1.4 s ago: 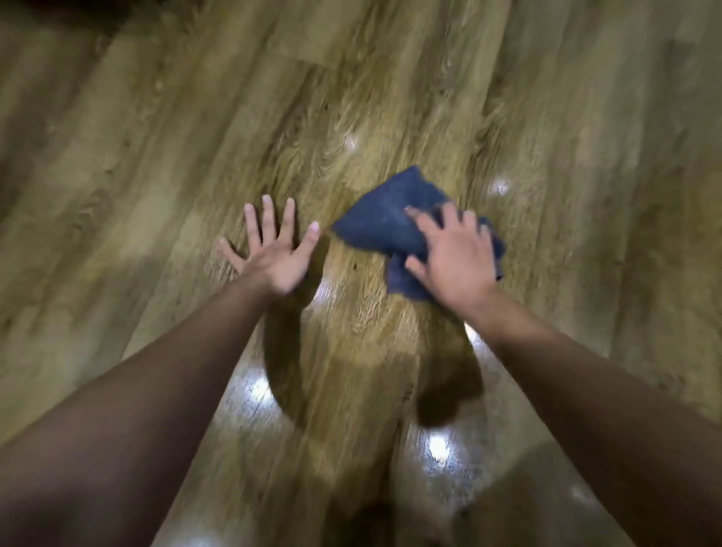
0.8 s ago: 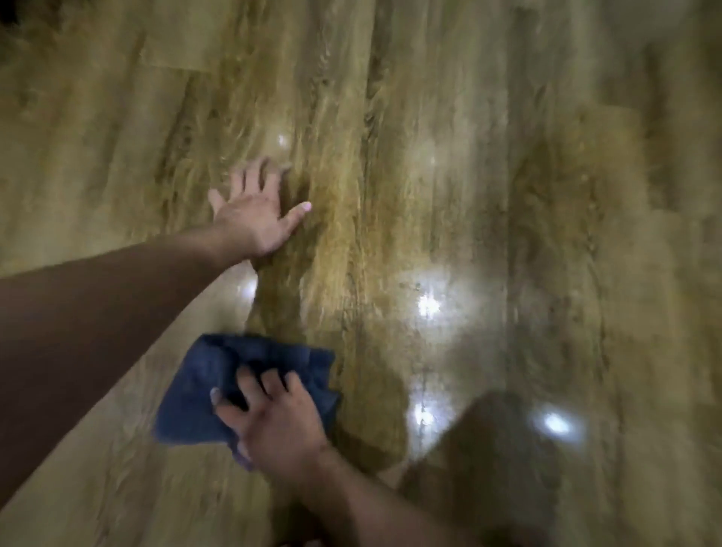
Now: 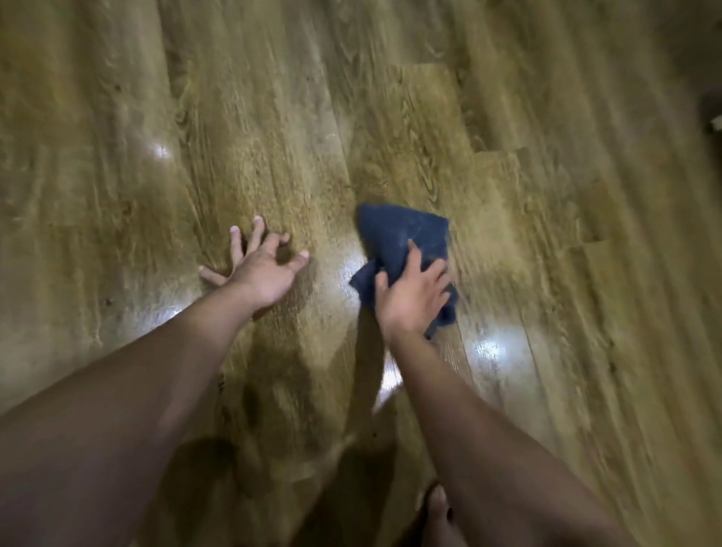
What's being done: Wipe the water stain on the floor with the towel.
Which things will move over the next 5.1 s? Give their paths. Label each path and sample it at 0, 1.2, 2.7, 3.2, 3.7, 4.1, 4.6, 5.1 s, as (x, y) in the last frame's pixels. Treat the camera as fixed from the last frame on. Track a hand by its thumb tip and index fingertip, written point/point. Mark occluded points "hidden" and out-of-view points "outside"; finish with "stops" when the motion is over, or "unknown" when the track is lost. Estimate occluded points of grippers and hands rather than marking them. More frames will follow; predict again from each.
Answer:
blue towel: (404, 262) (392, 372) (548, 386) (620, 354) (466, 292) (597, 345) (422, 233) (493, 228)
left hand: (308, 253)/(293, 241) (354, 319)/(345, 259) (434, 354)/(432, 286) (436, 354)/(430, 287) (440, 354)/(424, 282) (371, 314)/(341, 221) (367, 312)/(330, 217) (367, 309)/(323, 211)
right hand: (378, 276)/(408, 246) (357, 409)/(388, 364) (532, 408)/(564, 392) (595, 352)/(625, 363) (447, 316)/(472, 280) (578, 349)/(608, 358) (386, 250)/(420, 217) (476, 243)/(505, 221)

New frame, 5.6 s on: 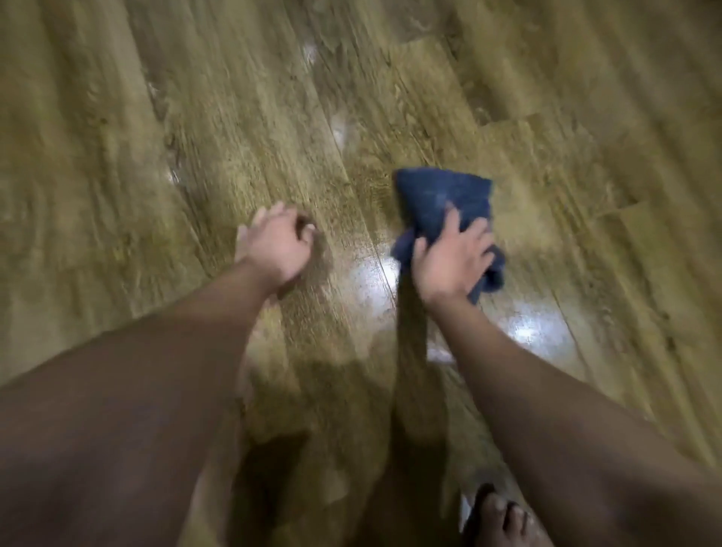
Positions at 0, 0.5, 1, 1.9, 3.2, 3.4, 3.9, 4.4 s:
blue towel: (447, 223) (250, 332) (411, 163) (353, 106) (172, 145) (78, 286) (121, 229) (65, 180)
left hand: (312, 227)/(305, 211) (199, 259)/(194, 232) (120, 264)/(108, 234) (110, 269)/(104, 234) outside outside outside outside
right hand: (418, 242)/(450, 211) (261, 364)/(243, 320) (392, 180)/(426, 161) (343, 123)/(370, 98) (164, 176)/(169, 132) (85, 341)/(54, 287) (145, 256)/(114, 212) (59, 215)/(48, 166)

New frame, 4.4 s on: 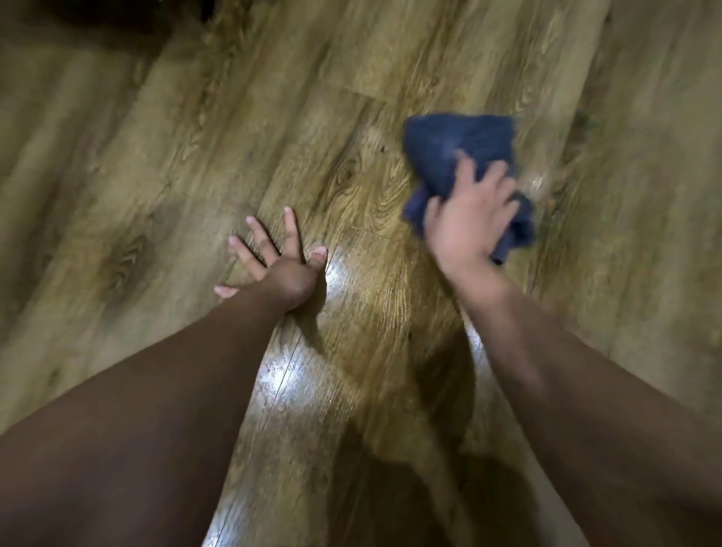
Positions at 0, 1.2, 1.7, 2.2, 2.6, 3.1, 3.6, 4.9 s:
blue towel: (466, 178) (677, 237) outside outside (690, 293) outside outside outside
left hand: (328, 245)/(295, 209) (489, 250)/(466, 184) (613, 308)/(590, 232) (630, 303)/(608, 229) (581, 280)/(604, 224) (606, 261)/(601, 219) (640, 181)/(624, 144) (670, 233)/outside
right hand: (435, 201)/(463, 158) (682, 264)/(706, 225) outside outside (688, 329)/(695, 276) outside (719, 195)/outside outside

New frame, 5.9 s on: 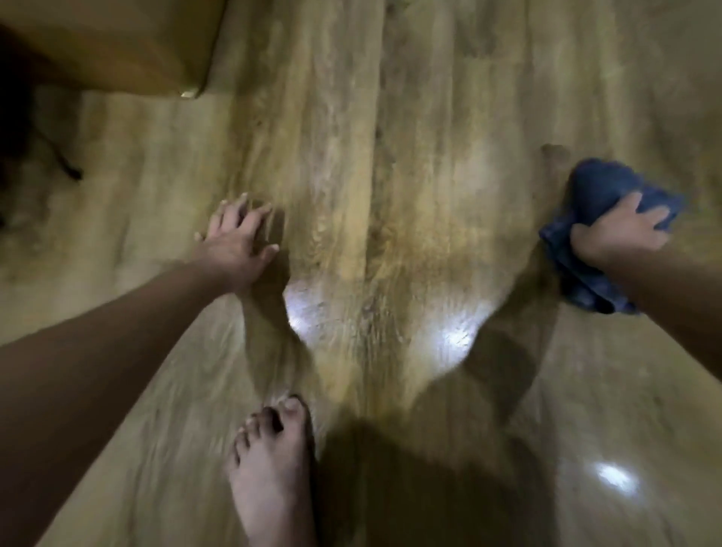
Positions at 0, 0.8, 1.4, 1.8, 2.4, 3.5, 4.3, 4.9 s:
blue towel: (604, 226) (221, 373) (398, 157) (178, 330) (255, 240) (657, 248) (570, 309) outside
left hand: (276, 248)/(267, 208) (211, 250)/(205, 242) (104, 300)/(111, 305) (82, 268)/(93, 287) (191, 250)/(186, 244) (541, 268)/(550, 194) (528, 241)/(553, 204) (606, 407)/(624, 320)
right hand: (580, 214)/(641, 200) (237, 402)/(199, 372) (386, 173)/(414, 141) (166, 372)/(147, 334) (271, 267)/(244, 227) (636, 266)/(679, 238) (512, 334)/(563, 297) outside

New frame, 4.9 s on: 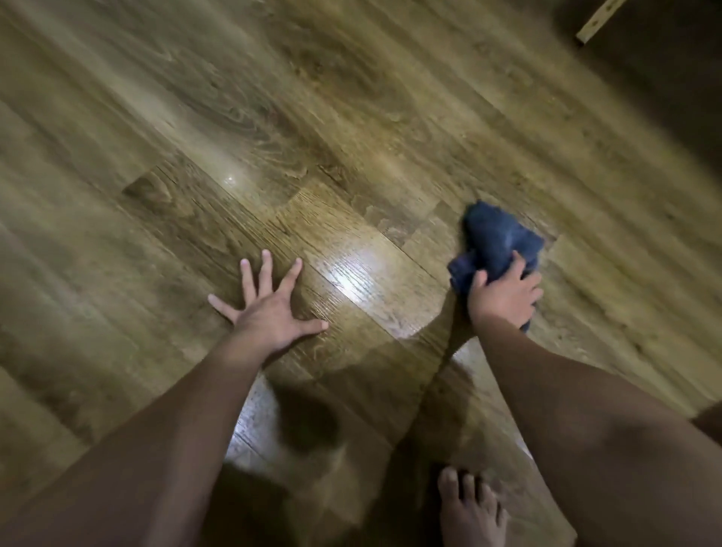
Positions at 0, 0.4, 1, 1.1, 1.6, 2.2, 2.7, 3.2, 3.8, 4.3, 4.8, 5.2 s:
blue towel: (495, 254) (389, 297) (538, 381) (556, 404) (400, 383) (568, 539) outside outside outside outside outside outside
left hand: (332, 326)/(296, 258) (330, 254)/(310, 255) (398, 398)/(385, 332) (386, 435)/(372, 355) (357, 451)/(364, 368) (365, 452)/(378, 369) (490, 476)/(458, 434) (513, 545)/(505, 511) outside/(503, 524) outside outside outside
right hand: (482, 273)/(515, 259) (358, 325)/(393, 290) (520, 402)/(555, 399) (539, 418)/(573, 422) (364, 391)/(399, 382) (544, 545)/(587, 536) outside outside outside outside outside outside

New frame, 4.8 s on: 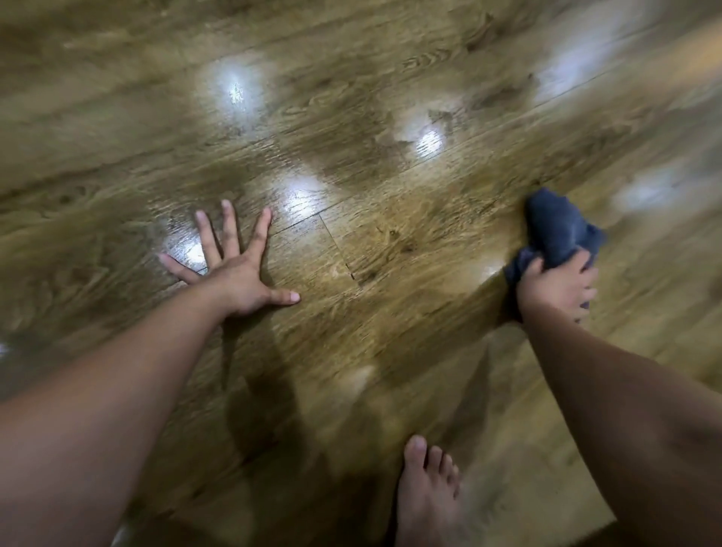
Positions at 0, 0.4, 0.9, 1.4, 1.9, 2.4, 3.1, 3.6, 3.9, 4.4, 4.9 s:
blue towel: (553, 246) (381, 225) (448, 117) (491, 75) (437, 71) (92, 216) (255, 69) outside (32, 62) outside outside
left hand: (307, 310)/(271, 212) (310, 311)/(271, 212) (354, 239)/(295, 147) (348, 237)/(291, 139) (341, 217)/(297, 140) (9, 243)/(22, 175) outside outside outside outside outside
right hand: (537, 260)/(572, 257) (351, 255)/(376, 215) (434, 137)/(457, 106) (466, 89)/(501, 69) (410, 83)/(443, 65) (84, 274)/(44, 221) (235, 95)/(252, 42) outside (57, 102)/(24, 36) outside outside

